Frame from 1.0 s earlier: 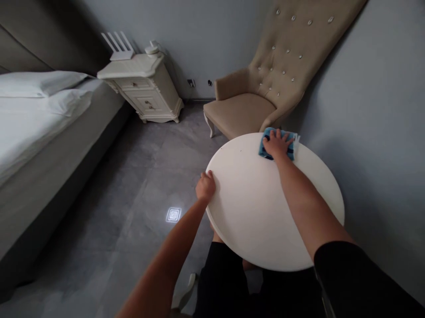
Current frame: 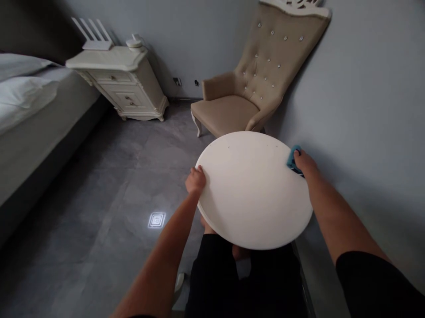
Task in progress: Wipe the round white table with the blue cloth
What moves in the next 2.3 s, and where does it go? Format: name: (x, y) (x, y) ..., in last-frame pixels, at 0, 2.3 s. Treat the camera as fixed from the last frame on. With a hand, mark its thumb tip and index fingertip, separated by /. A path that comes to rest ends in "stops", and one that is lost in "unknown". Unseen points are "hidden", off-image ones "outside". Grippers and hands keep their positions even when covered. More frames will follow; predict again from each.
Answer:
blue cloth: (297, 161) (297, 174)
left hand: (199, 167)/(199, 173) (186, 167)/(191, 167)
right hand: (296, 150)/(298, 153) (283, 167)/(289, 160)

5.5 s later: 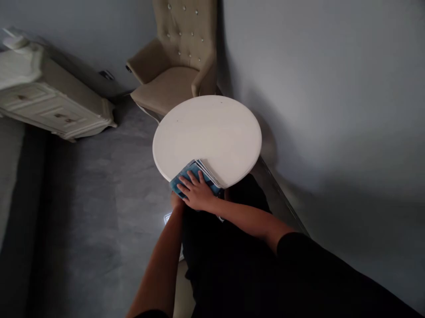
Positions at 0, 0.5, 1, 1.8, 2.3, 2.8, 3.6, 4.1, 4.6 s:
blue cloth: (197, 184) (255, 147) (235, 107) (162, 160) (240, 167) (242, 115) (156, 146) (219, 180) (248, 122)
right hand: (184, 198)/(176, 186) (246, 146)/(252, 134) (226, 100)/(234, 94) (149, 175)/(148, 170) (230, 176)/(222, 164) (233, 109)/(240, 102) (142, 154)/(142, 146) (210, 193)/(199, 183) (238, 119)/(244, 110)

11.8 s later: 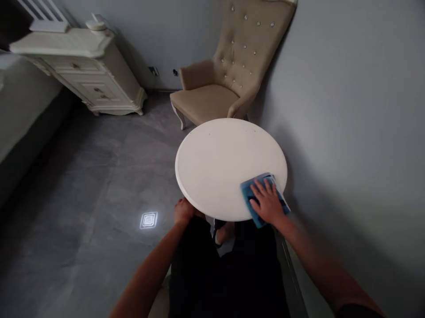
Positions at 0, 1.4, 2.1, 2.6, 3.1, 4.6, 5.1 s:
blue cloth: (265, 199) (214, 202) (266, 150) (204, 149) (253, 193) (271, 152) (202, 136)
right hand: (251, 199)/(248, 185) (201, 215)/(190, 202) (255, 143)/(261, 137) (191, 148)/(195, 138) (238, 193)/(237, 178) (261, 144)/(268, 138) (188, 135)/(192, 127)

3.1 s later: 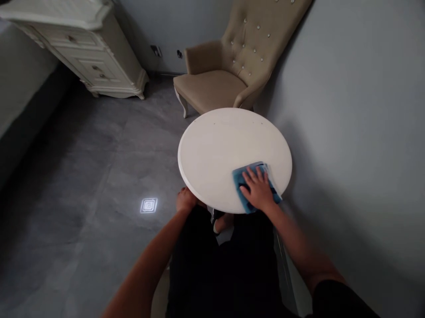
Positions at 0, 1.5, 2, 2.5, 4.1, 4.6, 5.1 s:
blue cloth: (256, 186) (277, 146) (206, 125) (215, 197) (187, 150) (253, 202) (281, 147)
right hand: (241, 186)/(240, 170) (267, 137)/(275, 132) (192, 123)/(196, 115) (201, 207)/(191, 192) (168, 157)/(170, 154) (240, 208)/(231, 193) (272, 138)/(278, 132)

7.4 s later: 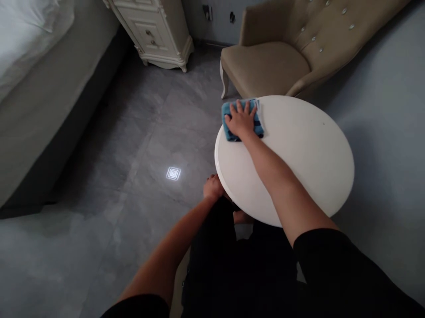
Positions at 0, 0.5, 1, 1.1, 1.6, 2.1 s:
blue cloth: (242, 119) (276, 212) (343, 162) (340, 150) (261, 108) (245, 195)
right hand: (225, 115)/(230, 103) (259, 212)/(256, 191) (336, 149)/(347, 143) (335, 137)/(346, 133) (248, 100)/(254, 94) (227, 200)/(222, 181)

